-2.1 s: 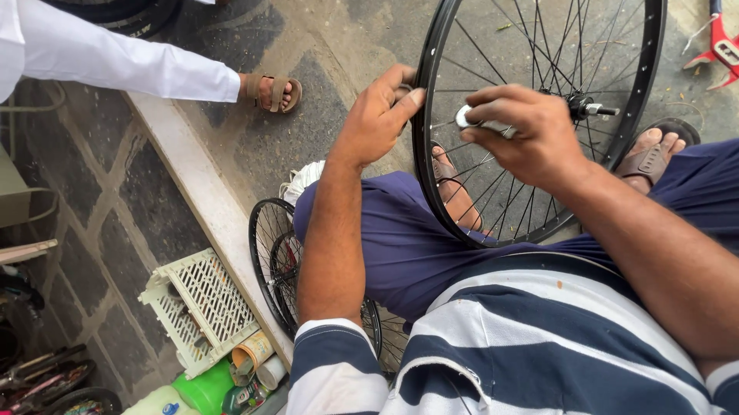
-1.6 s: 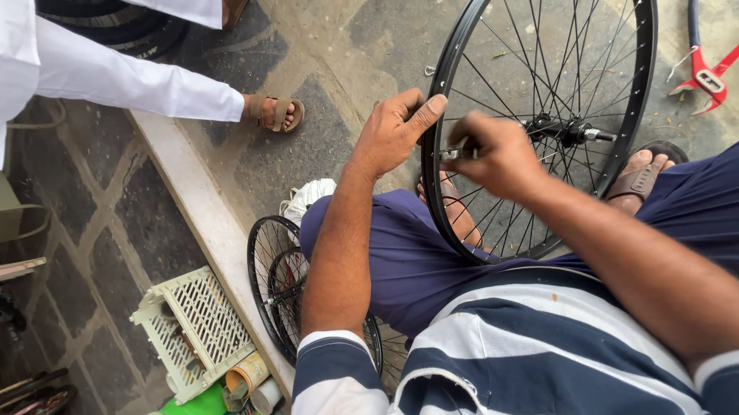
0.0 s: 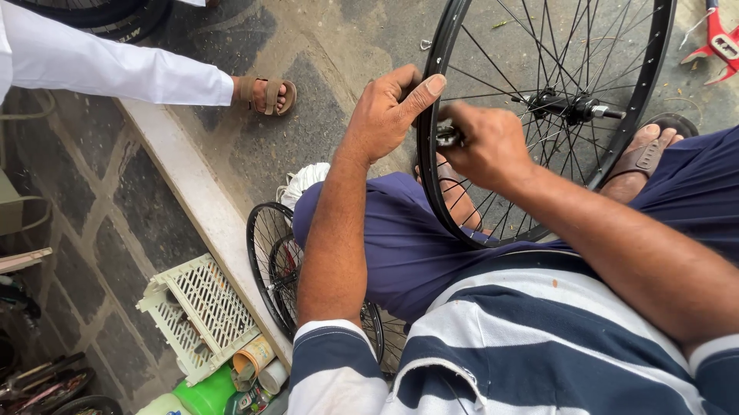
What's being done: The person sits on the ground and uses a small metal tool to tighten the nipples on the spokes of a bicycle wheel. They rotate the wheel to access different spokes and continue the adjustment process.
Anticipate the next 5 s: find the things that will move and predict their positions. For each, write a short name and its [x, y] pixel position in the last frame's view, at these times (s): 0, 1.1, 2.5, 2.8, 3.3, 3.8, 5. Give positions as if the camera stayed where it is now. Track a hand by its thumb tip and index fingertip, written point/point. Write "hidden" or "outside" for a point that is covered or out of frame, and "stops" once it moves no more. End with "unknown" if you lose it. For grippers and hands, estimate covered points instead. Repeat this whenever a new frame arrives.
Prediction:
left hand: [439, 80]/[422, 107] [434, 19]/[440, 12] [426, 118]/[426, 111] stops
right hand: [438, 147]/[444, 115] [434, 161]/[433, 130] [453, 141]/[446, 136] [439, 159]/[443, 137] [444, 157]/[449, 135] [441, 157]/[444, 134] [436, 161]/[432, 132]

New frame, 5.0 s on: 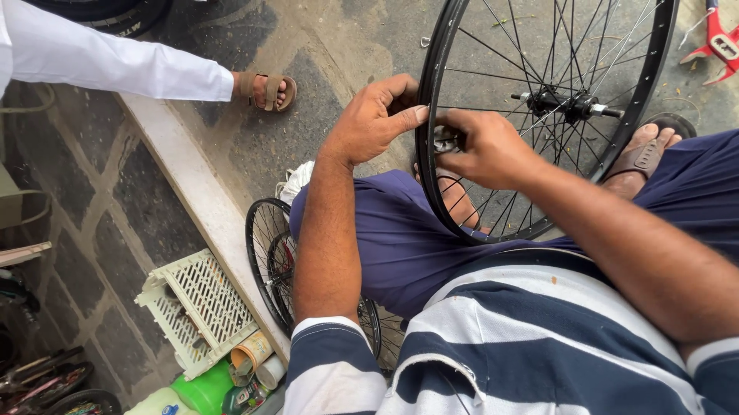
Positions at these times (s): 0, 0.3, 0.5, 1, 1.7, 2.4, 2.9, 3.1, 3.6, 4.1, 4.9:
black spoked bicycle wheel: [560, 104] [549, 106] [551, 113] [558, 108] [558, 108] [558, 109] [552, 113] [553, 115] [547, 106] [545, 115] [555, 102]
small round metal spoke wrench: [445, 139] [433, 140] [456, 132] [443, 120] [450, 125] [442, 122] [449, 122] [447, 127] [444, 133] [444, 161] [440, 138]
left hand: [429, 111]/[427, 106] [423, 40]/[431, 43] [424, 70]/[431, 71] [428, 101]/[428, 104] [430, 103]/[431, 92] [426, 106]/[427, 97] [429, 107]/[428, 102] [428, 107]/[426, 102] [425, 90]/[429, 87] [428, 88]/[436, 65] [421, 136]/[425, 117]
right hand: [439, 157]/[435, 128] [437, 151]/[435, 133] [457, 146]/[461, 132] [447, 124]/[445, 113] [440, 130]/[453, 110] [444, 131]/[452, 118] [435, 142]/[439, 116] [443, 145]/[451, 126] [444, 141]/[436, 118] [441, 156]/[440, 150] [451, 147]/[445, 132]

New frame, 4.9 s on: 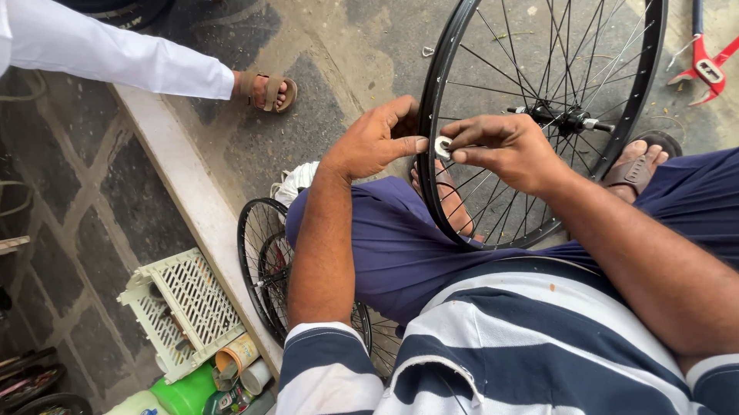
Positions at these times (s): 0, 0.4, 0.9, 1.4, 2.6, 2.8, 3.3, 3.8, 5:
black spoked bicycle wheel: [554, 118] [551, 122] [555, 123] [557, 120] [554, 128] [544, 131] [547, 123] [545, 122] [555, 129]
small round metal spoke wrench: [443, 146] [441, 152] [445, 153] [444, 151] [447, 159] [436, 160] [439, 176] [440, 180] [448, 145]
left hand: [426, 144]/[429, 126] [436, 118]/[423, 130] [439, 117]/[427, 128] [438, 116]/[427, 127] [441, 125]/[427, 134] [427, 78]/[427, 94] [423, 104]/[427, 102] [422, 110]/[425, 108] [430, 123]/[428, 120]
right hand: [454, 156]/[449, 142] [449, 160]/[449, 148] [438, 168]/[443, 139] [440, 170]/[435, 142] [437, 170]/[437, 150] [443, 161]/[430, 144] [439, 181]/[437, 169] [449, 180]/[445, 169] [439, 159]/[447, 130]

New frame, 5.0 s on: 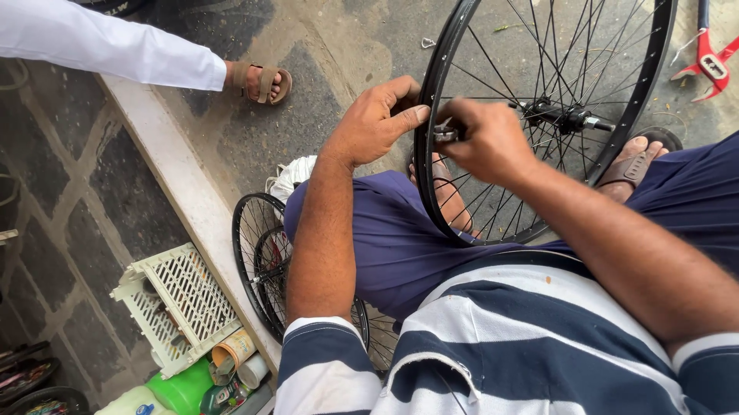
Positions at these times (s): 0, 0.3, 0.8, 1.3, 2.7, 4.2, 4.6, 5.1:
small round metal spoke wrench: [446, 134] [446, 128] [452, 132] [440, 134] [444, 129] [441, 135] [441, 129] [433, 151]
left hand: [428, 111]/[425, 108] [429, 111]/[424, 111] [444, 86]/[427, 108] [442, 89]/[418, 112] [441, 91]/[420, 112] [444, 87]/[421, 107] [440, 91]/[423, 111] [447, 74]/[432, 58]
right hand: [437, 149]/[444, 118] [442, 146]/[453, 129] [439, 143]/[448, 122] [438, 152]/[432, 118] [437, 150]/[454, 127] [438, 143]/[446, 120] [436, 146]/[438, 116] [437, 154]/[436, 143]

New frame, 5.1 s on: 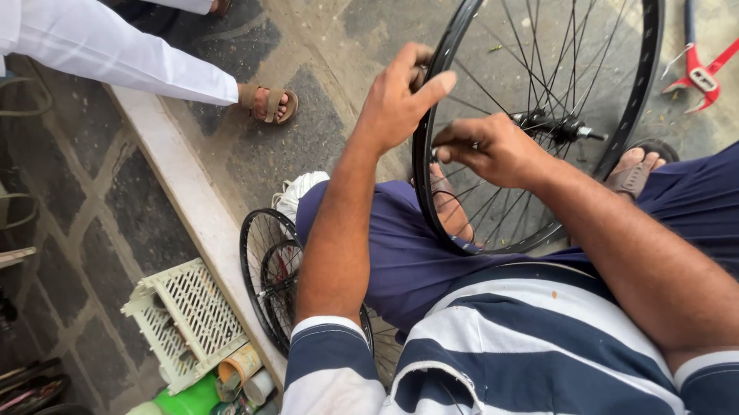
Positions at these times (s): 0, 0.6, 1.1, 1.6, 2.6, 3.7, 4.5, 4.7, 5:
black spoked bicycle wheel: [548, 127] [546, 110] [553, 111] [542, 109] [546, 115] [548, 118] [540, 122] [538, 134] [547, 115]
small round metal spoke wrench: [436, 153] [434, 151] [469, 137] [434, 143] [441, 153] [441, 150] [436, 153] [441, 163] [442, 174]
left hand: [449, 79]/[435, 64] [439, 102]/[429, 70] [437, 145]/[433, 125] [420, 83]/[406, 114] [433, 86]/[418, 111] [440, 88]/[424, 114] [429, 58]/[433, 54] [434, 54]/[437, 39] [421, 91]/[429, 68]
right hand: [440, 156]/[439, 145] [449, 162]/[438, 146] [470, 158]/[475, 141] [448, 152]/[444, 142] [435, 166]/[444, 141] [443, 158]/[439, 138] [438, 165]/[433, 135] [435, 176]/[438, 160] [447, 176]/[444, 167]

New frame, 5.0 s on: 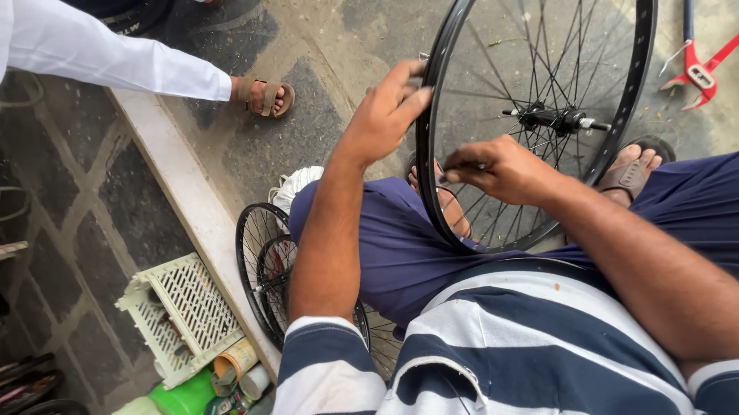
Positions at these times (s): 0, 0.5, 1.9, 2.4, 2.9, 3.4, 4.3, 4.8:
small round metal spoke wrench: [443, 176] [444, 139] [449, 147] [445, 142] [442, 140] [446, 140] [445, 175] [439, 152]
left hand: [424, 94]/[432, 71] [428, 91]/[424, 114] [445, 91]/[418, 118] [442, 87]/[422, 114] [441, 90]/[424, 115] [445, 88]/[418, 117] [432, 107]/[423, 101] [442, 106]/[432, 108]
right hand: [449, 179]/[445, 169] [446, 144]/[443, 132] [445, 159]/[452, 138] [440, 166]/[437, 136] [445, 155]/[445, 137] [446, 157]/[451, 141] [448, 174]/[450, 165] [444, 158]/[442, 145]

